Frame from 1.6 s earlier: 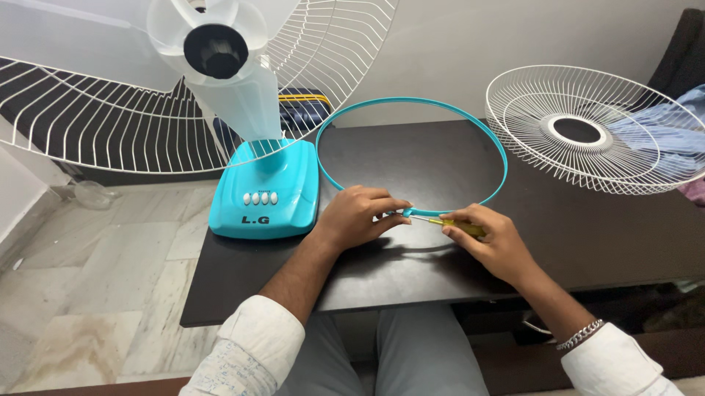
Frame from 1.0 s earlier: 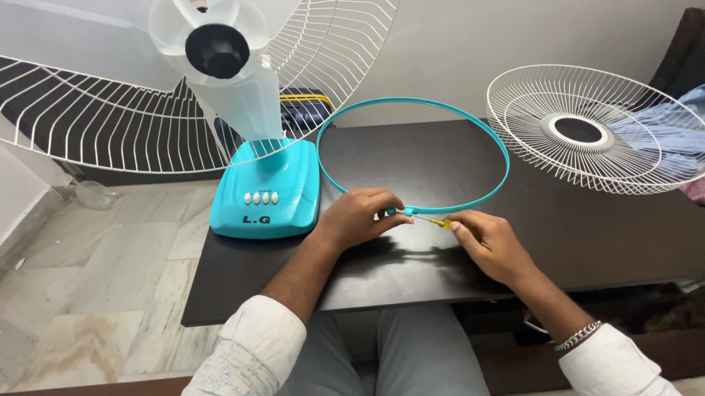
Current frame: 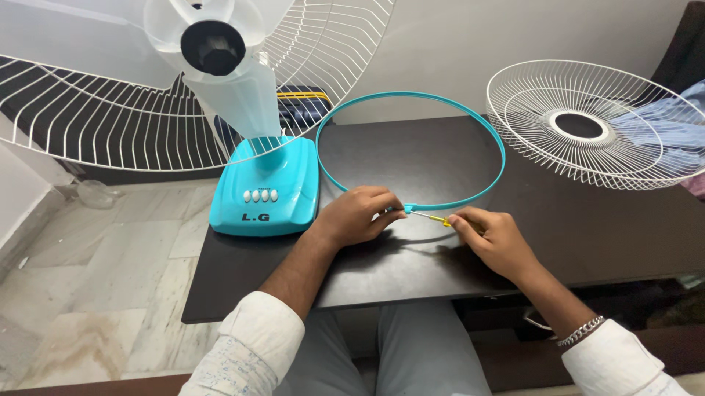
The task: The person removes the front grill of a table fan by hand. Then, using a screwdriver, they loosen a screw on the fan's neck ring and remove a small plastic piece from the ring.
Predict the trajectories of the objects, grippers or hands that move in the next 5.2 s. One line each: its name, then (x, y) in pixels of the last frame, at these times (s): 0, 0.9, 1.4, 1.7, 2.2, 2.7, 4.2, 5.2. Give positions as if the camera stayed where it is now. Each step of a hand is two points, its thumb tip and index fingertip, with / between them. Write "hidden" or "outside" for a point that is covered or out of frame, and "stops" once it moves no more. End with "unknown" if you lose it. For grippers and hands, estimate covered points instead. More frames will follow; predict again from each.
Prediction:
yellow screwdriver: (446, 221) (449, 216) (449, 215) (453, 212) (448, 227) (438, 222) (426, 222) (426, 222)
left hand: (405, 218)/(397, 213) (400, 214)/(394, 210) (401, 216)/(395, 210) (401, 217)/(394, 210) (399, 219)/(394, 212) (403, 227)/(401, 219) (397, 221)/(403, 210) (402, 234)/(406, 213)
right hand: (451, 221)/(450, 223) (449, 221)/(453, 206) (446, 221)/(447, 208) (451, 218)/(452, 206) (447, 236)/(443, 220) (430, 234)/(431, 205) (430, 219)/(427, 209) (418, 235)/(420, 220)

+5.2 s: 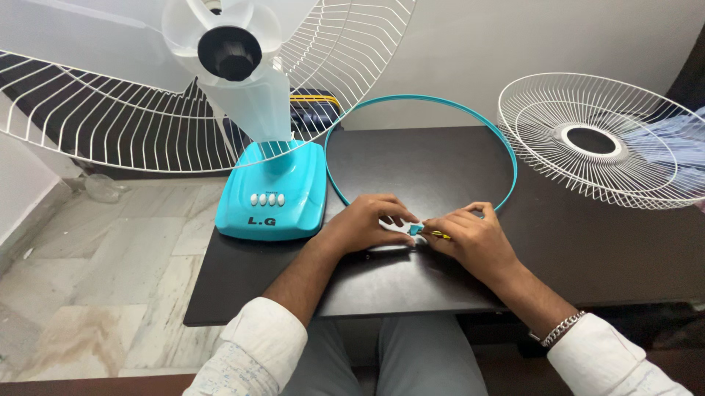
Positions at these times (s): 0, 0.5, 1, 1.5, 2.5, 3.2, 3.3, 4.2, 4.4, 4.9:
teal plastic fan ring: (421, 162) (422, 165) (422, 166) (424, 173) (431, 173) stops
thin metal screw: hidden hidden hidden hidden (395, 214) (397, 206) (399, 201) (413, 177) (411, 178) (417, 183)
tiny metal nut: hidden hidden hidden hidden (370, 258) hidden hidden (405, 180) (404, 179) (412, 184)
left hand: (409, 241)/(415, 220) (411, 252)/(418, 226) (415, 251)/(415, 240) (410, 255)/(412, 239) (368, 260)/(373, 251) (374, 199)/(374, 195) (378, 185)/(377, 181) (402, 187)/(404, 181) (402, 186)/(405, 176) (405, 186)/(411, 179)
right hand: (425, 242)/(428, 228) (427, 246)/(425, 231) (429, 250)/(433, 240) (463, 240)/(465, 227) (405, 220)/(405, 210) (406, 211)/(408, 202) (407, 207)/(409, 199) (420, 183)/(422, 176) (420, 187)/(421, 180) (428, 189)/(425, 184)

